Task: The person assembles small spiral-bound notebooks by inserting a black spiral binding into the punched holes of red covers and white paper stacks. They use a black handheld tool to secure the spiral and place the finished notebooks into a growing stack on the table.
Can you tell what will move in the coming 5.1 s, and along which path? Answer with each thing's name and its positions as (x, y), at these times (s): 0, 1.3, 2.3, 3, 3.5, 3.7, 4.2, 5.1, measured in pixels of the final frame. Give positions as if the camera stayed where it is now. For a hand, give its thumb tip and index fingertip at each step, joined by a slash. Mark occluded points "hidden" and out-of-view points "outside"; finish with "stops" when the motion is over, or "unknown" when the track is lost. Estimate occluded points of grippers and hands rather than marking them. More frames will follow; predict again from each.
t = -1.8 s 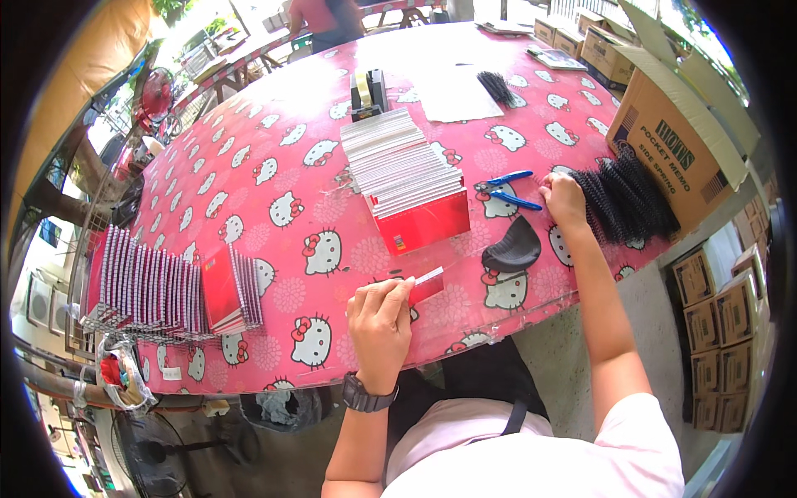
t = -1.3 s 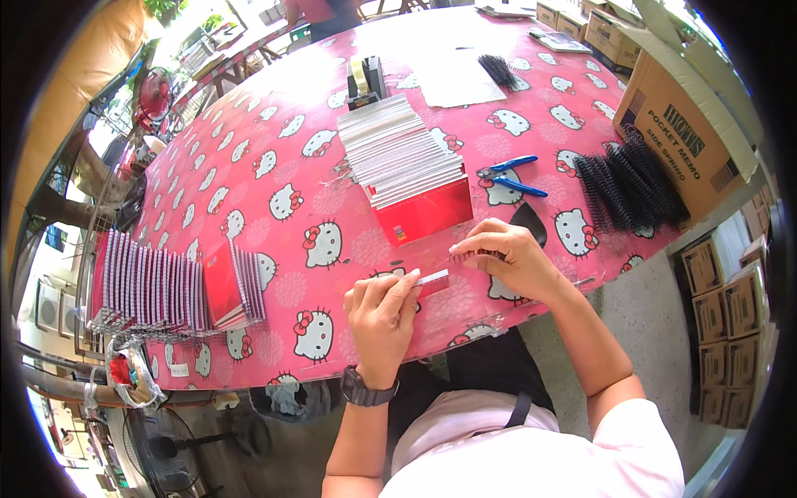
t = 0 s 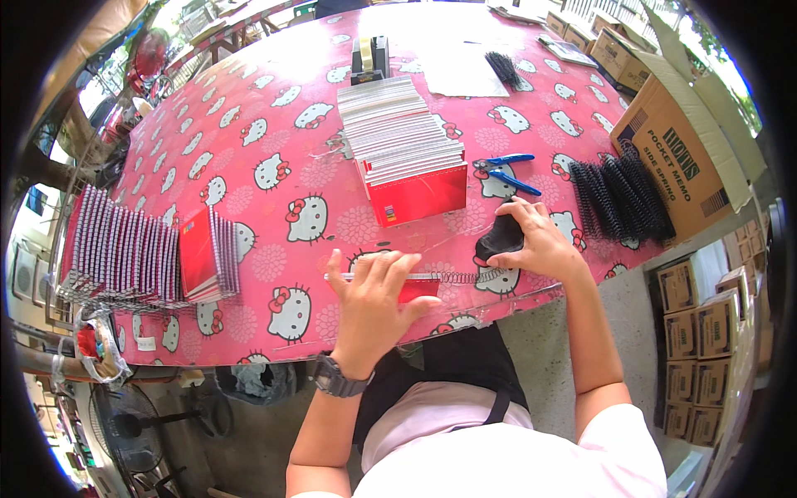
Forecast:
red pocket notebook: (401, 286) (407, 296) (434, 295) (414, 287) (405, 276) (412, 283) (393, 284) (429, 267)
black handheld tool: (501, 239) (461, 288) (478, 267) (453, 276) (445, 262) (445, 254) (420, 269) (504, 235)
black spiral coil: (471, 278) (449, 299) hidden (432, 290) (449, 283) (437, 284) (397, 283) (435, 257)
left hand: (427, 283)/(414, 271) (420, 296)/(415, 285) (445, 306)/(440, 291) (425, 293)/(419, 265) (399, 283)/(364, 239) (393, 284)/(382, 265) (392, 285)/(384, 274) (385, 261)/(383, 252)
right hand: (496, 267)/(504, 210) (472, 289)/(445, 278) (496, 287)/(449, 272) (463, 282)/(440, 271) (468, 272)/(431, 261) (465, 263)/(433, 254) (422, 276)/(409, 263) (471, 246)/(475, 215)

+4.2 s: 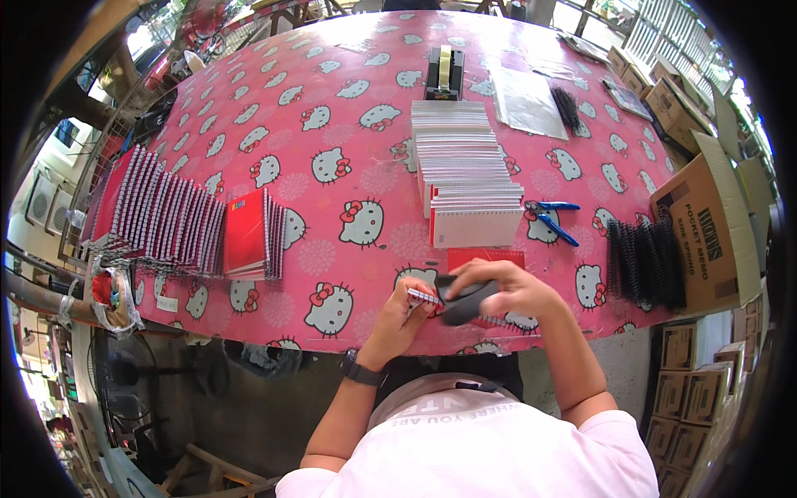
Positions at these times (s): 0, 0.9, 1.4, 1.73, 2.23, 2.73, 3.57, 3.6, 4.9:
red pocket notebook: (433, 304) (468, 297) (442, 305) (450, 312) (221, 219) (244, 233) stops
red pocket notebook: (483, 256) (483, 256) (483, 256) (483, 256) (474, 271) (481, 279) (435, 258) (434, 261) (453, 292)
black handheld tool: (464, 300) (540, 283) (549, 274) stops
black spiral coil: (436, 303) (475, 289) (452, 300) (451, 296) (191, 224) (264, 227) stops
left hand: (430, 302)/(426, 292) (432, 284)/(432, 274) (436, 305)/(431, 292) (438, 300)/(431, 288) (201, 258)/(193, 249) (328, 266)/(314, 252) (421, 267)/(413, 246) (421, 271)/(415, 250) (445, 300)/(454, 290)
right hand: (465, 308)/(453, 289) (510, 287)/(520, 260) (437, 310)/(449, 287) (443, 306)/(445, 287) (493, 294)/(493, 256) (489, 277)/(496, 253) (456, 260)/(462, 245) (454, 267)/(461, 251) (642, 240)/(649, 226)

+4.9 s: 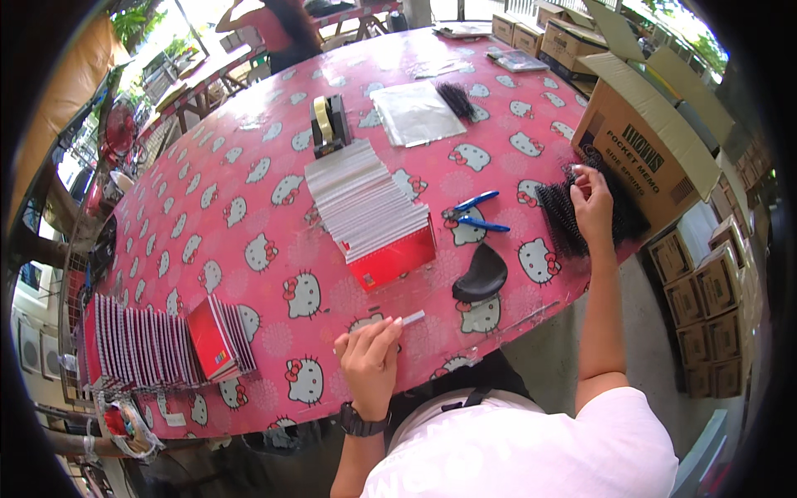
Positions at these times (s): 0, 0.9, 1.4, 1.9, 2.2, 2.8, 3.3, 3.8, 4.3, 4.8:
red pocket notebook: (392, 326) (388, 328) (381, 337) (376, 335) (390, 339) (392, 348) (385, 338) (398, 338) (398, 342) (393, 344)
black handheld tool: (481, 275) (481, 275) (477, 273) (462, 278) (434, 327) (429, 339) (410, 334) (393, 334) (386, 327) (456, 295)
black spiral coil: (575, 178) (440, 311) (454, 330) (452, 332) (441, 343) (427, 345) (412, 339) (416, 331) (405, 337) (392, 336)
left hand: (395, 333)/(397, 322) (403, 330)/(399, 317) (429, 330)/(423, 316) (426, 336)/(415, 324) (409, 341)/(401, 334) (410, 345)/(387, 313) (373, 335)/(332, 304) (363, 337)/(347, 316) (361, 339)/(350, 318) (356, 338)/(357, 329)
right hand: (572, 189)/(574, 171) (437, 319)/(423, 302) (475, 284)/(486, 236) (463, 299)/(456, 271) (441, 336)/(429, 321) (441, 335)/(418, 326) (431, 335)/(407, 324) (423, 324)/(398, 325) (399, 325)/(386, 318) (459, 317)/(458, 281)

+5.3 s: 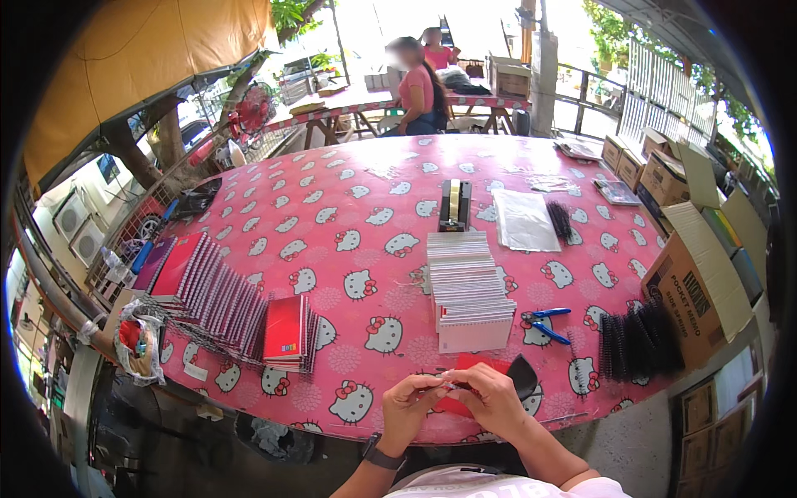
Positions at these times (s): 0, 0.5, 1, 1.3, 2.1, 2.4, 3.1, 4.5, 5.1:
red pocket notebook: (450, 400) (450, 402) (445, 403) (448, 409) (289, 324) stops
red pocket notebook: (483, 364) (483, 364) (483, 364) (483, 364) (473, 369) (481, 376) (463, 335) (435, 383) (438, 384)
black spiral coil: (451, 386) (457, 389) (444, 384) (449, 387) (303, 322) stops
left hand: (442, 391)/(440, 381) (438, 391)/(436, 381) (434, 392)/(431, 384) (440, 392)/(435, 383) (304, 292)/(288, 283) (379, 327)/(375, 320) (445, 376)/(428, 350) (442, 389)/(451, 377) (444, 392)/(458, 377)
right hand: (452, 397)/(446, 376) (451, 393)/(450, 371) (438, 392)/(442, 377) (439, 389)/(445, 381) (456, 399)/(454, 379) (481, 381)/(488, 357) (462, 331)/(463, 314) (515, 346)/(520, 336) (596, 334)/(603, 313)

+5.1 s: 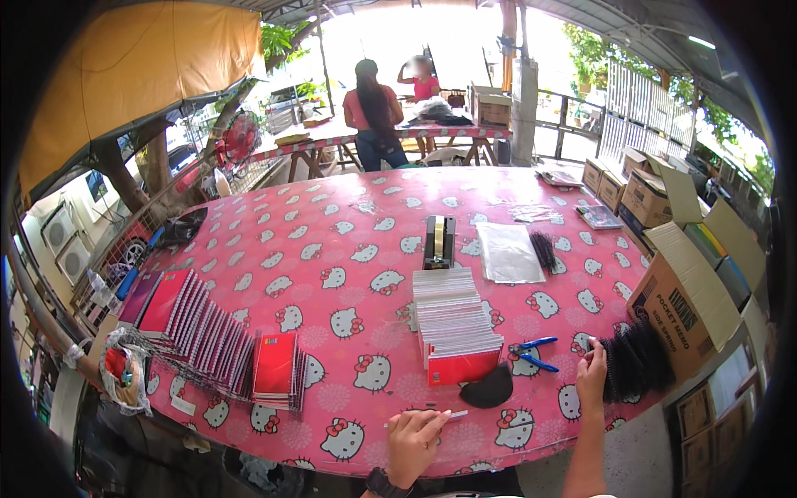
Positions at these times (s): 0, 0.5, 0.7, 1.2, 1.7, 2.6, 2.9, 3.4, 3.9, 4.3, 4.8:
black spiral coil: (589, 354) (484, 410) (473, 418) (480, 416) (483, 421) (474, 420) (480, 417) (480, 418) (495, 412) (482, 421) (488, 430)
left hand: (436, 427)/(449, 413) (447, 423)/(447, 411) (448, 424)/(446, 414) (448, 427)/(448, 419) (448, 430)/(448, 422) (446, 427)/(447, 416) (455, 430)/(448, 413) (455, 427)/(445, 416) (453, 428)/(446, 421) (454, 429)/(447, 419) (464, 433)/(456, 427)
right hand: (585, 360)/(591, 340) (478, 416)/(463, 401) (466, 424)/(456, 410) (467, 424)/(463, 413) (474, 429)/(466, 418) (468, 423)/(461, 416) (469, 424)/(465, 414) (469, 430)/(464, 416) (477, 425)/(469, 420) (471, 426)/(465, 407) (490, 397)/(516, 362)

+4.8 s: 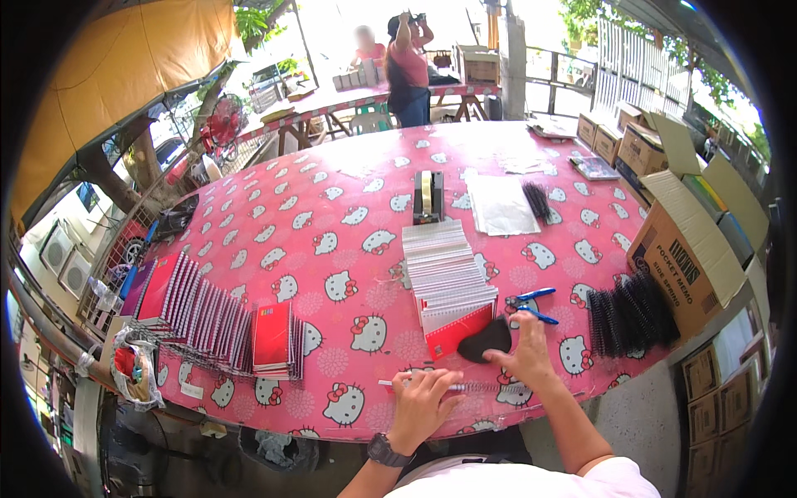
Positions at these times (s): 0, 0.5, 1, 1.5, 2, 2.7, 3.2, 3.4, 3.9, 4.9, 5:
red pocket notebook: (426, 386) (422, 387) (449, 372) (446, 356) (454, 365) (461, 364) (466, 363) (466, 364) (470, 365) (454, 379) (453, 376)
black handheld tool: (487, 341) (482, 344) (480, 347) (483, 327) (497, 353) (494, 348) (485, 345) (478, 348) (470, 347) (482, 347) (486, 345)
black spiral coil: (488, 387) (483, 396) (499, 387) (500, 374) (502, 385) (495, 376) (481, 364) (476, 367) (474, 364) (459, 365) (455, 362)
left hand: (464, 391)/(455, 385) (457, 392)/(451, 383) (483, 388)/(490, 381) (480, 378)/(483, 367) (459, 371)/(457, 360) (463, 366)/(467, 333) (448, 356)/(444, 343) (449, 355)/(445, 345) (450, 358)/(447, 347) (421, 360)/(419, 351) (426, 360)/(424, 351)
right hand: (490, 352)/(513, 315) (475, 366)/(498, 323) (494, 340)/(472, 340) (506, 331)/(475, 318) (503, 362)/(489, 357) (498, 356)/(490, 355) (493, 345)/(481, 342) (491, 342)/(482, 343) (481, 344)/(469, 341) (487, 367)/(487, 333) (477, 370)/(477, 338)

